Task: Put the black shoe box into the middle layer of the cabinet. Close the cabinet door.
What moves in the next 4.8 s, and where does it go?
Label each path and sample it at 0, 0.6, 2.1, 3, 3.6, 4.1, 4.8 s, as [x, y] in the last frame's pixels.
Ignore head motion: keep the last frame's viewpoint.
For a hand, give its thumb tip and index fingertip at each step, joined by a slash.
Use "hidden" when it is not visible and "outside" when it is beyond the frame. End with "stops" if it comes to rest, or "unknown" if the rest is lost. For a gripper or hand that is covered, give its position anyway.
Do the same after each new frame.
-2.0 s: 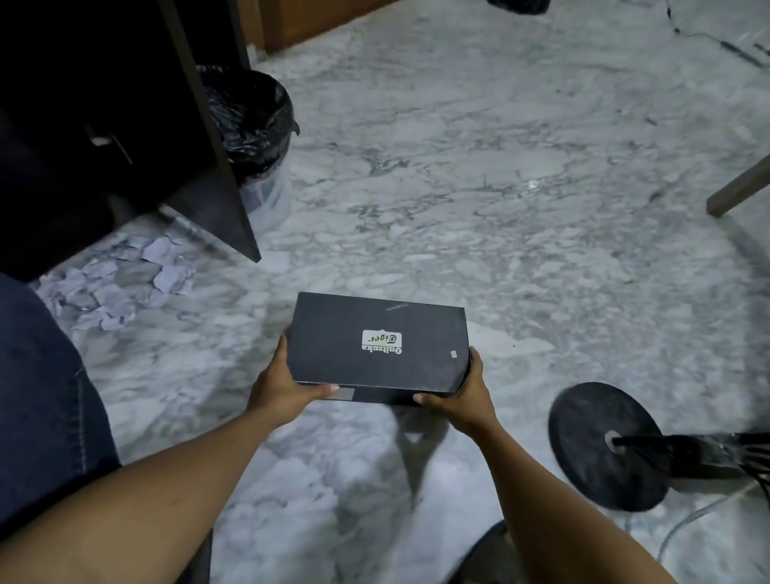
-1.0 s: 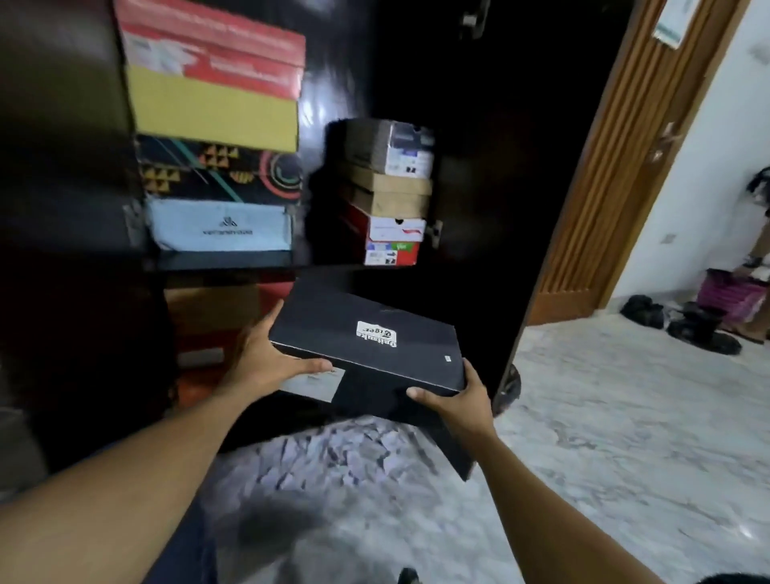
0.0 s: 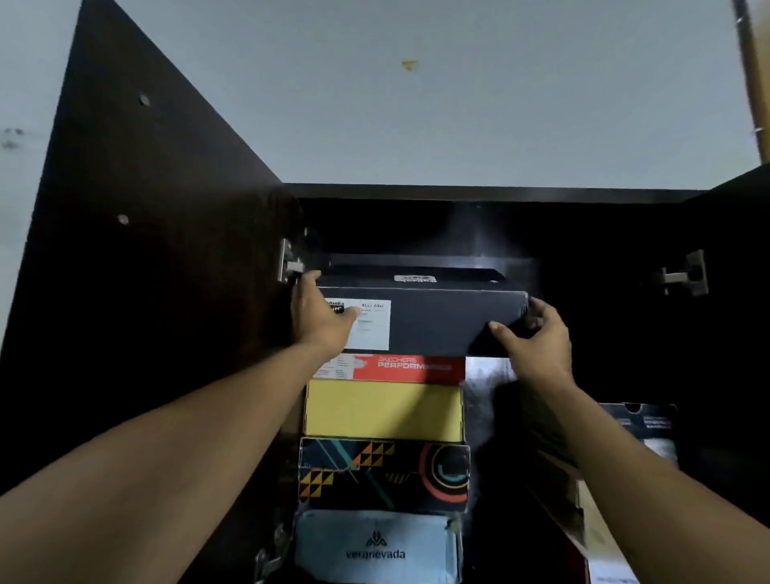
black shoe box: [419, 315] [398, 296] [338, 274] [338, 274] hidden hidden hidden
dark wooden cabinet door: [156, 277] [156, 277] [156, 277] [355, 402] [378, 424] [368, 421] [385, 418]
left hand: [357, 307]/[318, 275] [358, 337]/[338, 297] outside [412, 536]/[397, 395] [409, 478]/[437, 399] [413, 486]/[422, 418] outside
right hand: [490, 323]/[521, 302] [444, 340]/[472, 310] [213, 409]/[265, 333] [407, 387]/[418, 302] [480, 432]/[488, 366] [469, 461]/[474, 393] outside

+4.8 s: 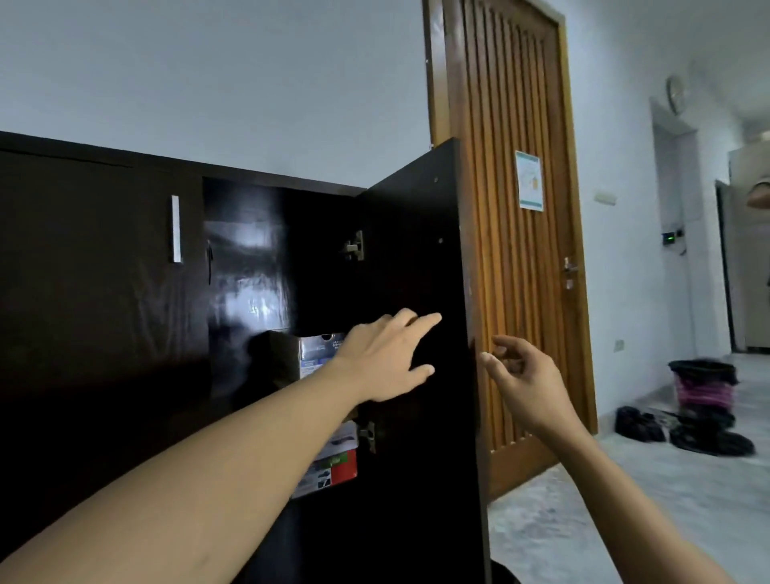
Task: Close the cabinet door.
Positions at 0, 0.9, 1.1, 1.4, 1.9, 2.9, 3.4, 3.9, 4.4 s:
dark wooden cabinet door: [423, 361] [338, 358] [306, 361] [294, 358] [294, 356] [299, 360] [301, 362] [305, 365] outside
left hand: [434, 358]/[439, 302] [343, 343]/[341, 294] [272, 355]/[268, 299] [241, 360]/[236, 305] [223, 384]/[216, 316] [222, 384]/[217, 322] [223, 385]/[217, 322] [220, 393]/[211, 324] [195, 426]/[194, 359]
right hand: [487, 355]/[490, 335] [334, 388]/[343, 361] [261, 407]/[288, 360] [236, 407]/[278, 347] [232, 417]/[260, 351] [222, 427]/[253, 357] [230, 427]/[255, 357] stops

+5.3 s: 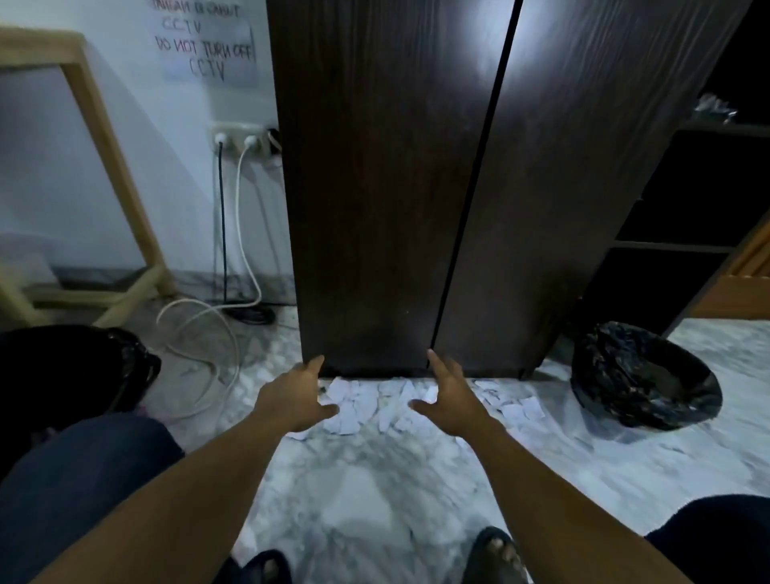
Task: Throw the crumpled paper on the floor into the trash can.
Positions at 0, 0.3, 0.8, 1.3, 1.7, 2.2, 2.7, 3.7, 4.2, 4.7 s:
bunch of crumpled white paper: [343, 406] [343, 406] [343, 406] [351, 423] [358, 427] [354, 430] [356, 436] [353, 435] [348, 436] [345, 433]
bunch of crumpled white paper: [403, 406] [403, 406] [403, 406] [397, 416] [402, 428] [392, 425] [399, 433] [387, 437] [373, 437] [372, 436]
left hand: [341, 404]/[322, 352] [352, 423]/[323, 393] [354, 417]/[333, 383] [351, 429]/[337, 395] [360, 443]/[350, 396] [358, 443]/[351, 400] [358, 445]/[350, 410] [361, 447]/[352, 412] [359, 443]/[348, 419] [352, 429]/[347, 415]
right hand: [409, 401]/[431, 349] [390, 435]/[413, 403] [401, 404]/[424, 379] [395, 409]/[414, 381] [410, 408]/[424, 380] [386, 412]/[389, 383] [404, 442]/[406, 391] [389, 466]/[381, 402] [358, 447]/[375, 400] [360, 434]/[375, 408]

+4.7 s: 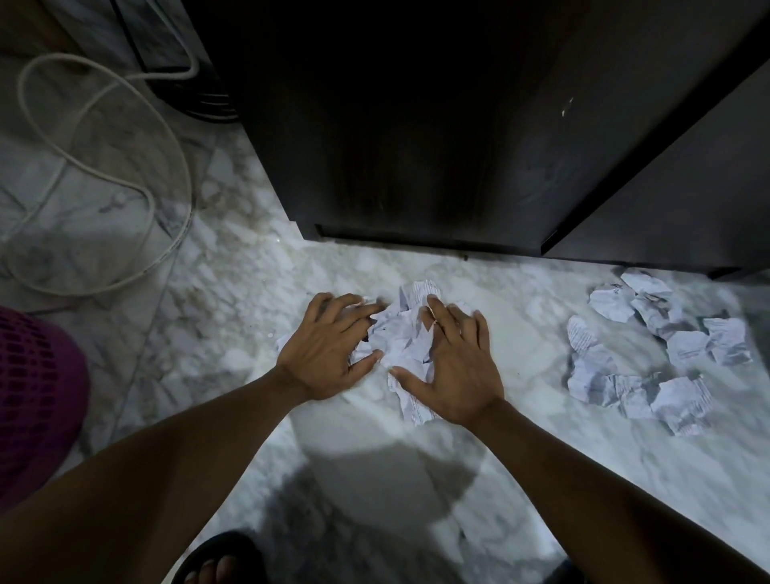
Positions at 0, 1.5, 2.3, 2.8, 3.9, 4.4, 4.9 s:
bunch of crumpled white paper: [371, 337] [371, 343] [362, 340] [356, 346] [359, 353] [353, 356] [350, 354]
bunch of crumpled white paper: [415, 349] [415, 357] [423, 354] [420, 357] [424, 369] [421, 362] [428, 353]
left hand: [380, 349]/[375, 319] [382, 356]/[381, 325] [361, 341]/[364, 321] [366, 357]/[367, 335] [358, 350]/[372, 320] [375, 343]/[377, 325] [368, 346]/[369, 337]
right hand: [393, 364]/[425, 310] [385, 400]/[411, 318] [415, 357]/[418, 345] [414, 354]/[417, 343] [430, 349]/[418, 339] [409, 362]/[418, 346] [437, 352]/[430, 343]

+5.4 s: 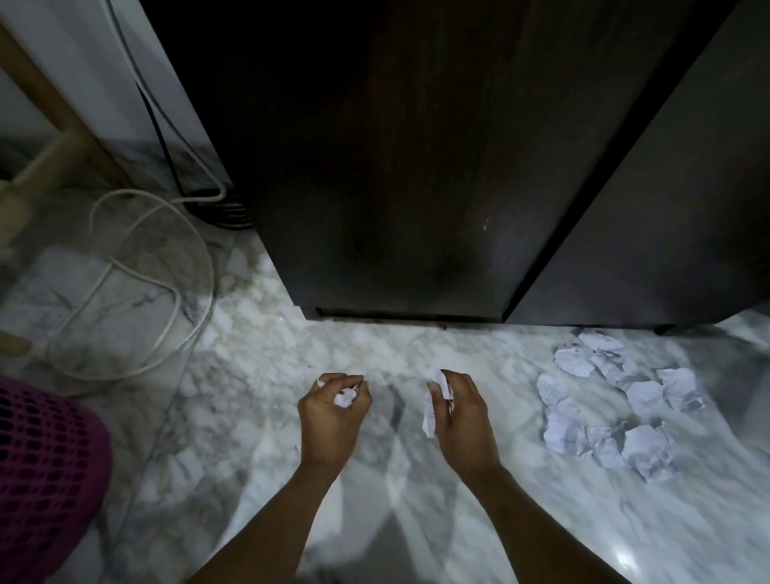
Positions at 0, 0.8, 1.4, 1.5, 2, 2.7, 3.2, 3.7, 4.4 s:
bunch of crumpled white paper: [344, 396] outside outside outside outside outside stops
bunch of crumpled white paper: [437, 397] outside outside outside outside outside stops
bunch of crumpled white paper: [574, 403] [574, 403] [574, 403] [574, 403] [574, 403] [574, 403] [574, 403] [570, 407] [566, 457]
bunch of crumpled white paper: [650, 421] [650, 421] [650, 421] [650, 421] [650, 421] [650, 421] [650, 421] [628, 438] [623, 488]

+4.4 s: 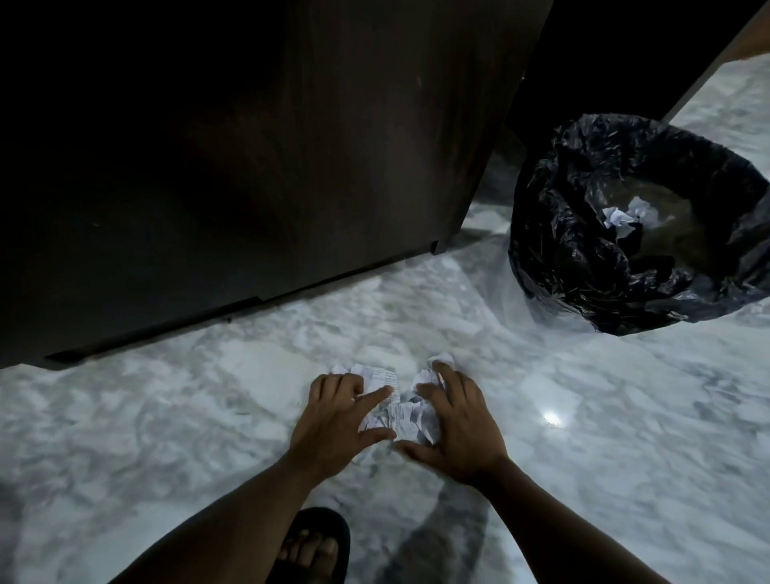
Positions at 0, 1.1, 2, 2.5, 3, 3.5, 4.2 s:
bunch of crumpled white paper: [371, 400] [363, 417] [353, 415] [352, 407] [369, 389] [607, 102] [639, 176]
bunch of crumpled white paper: [421, 407] [427, 401] [424, 402] [427, 403] [450, 394] outside [757, 143]
left hand: [394, 428]/[383, 388] [385, 413]/[365, 408] [387, 410]/[361, 409] [369, 398]/[361, 396] [392, 386]/[386, 365] [757, 67]/[733, 45] [716, 72]/[662, 133]
right hand: [396, 437]/[417, 391] [422, 403]/[429, 371] [423, 409]/[421, 389] [422, 406]/[424, 396] [435, 387]/[445, 356] outside outside/[725, 129]

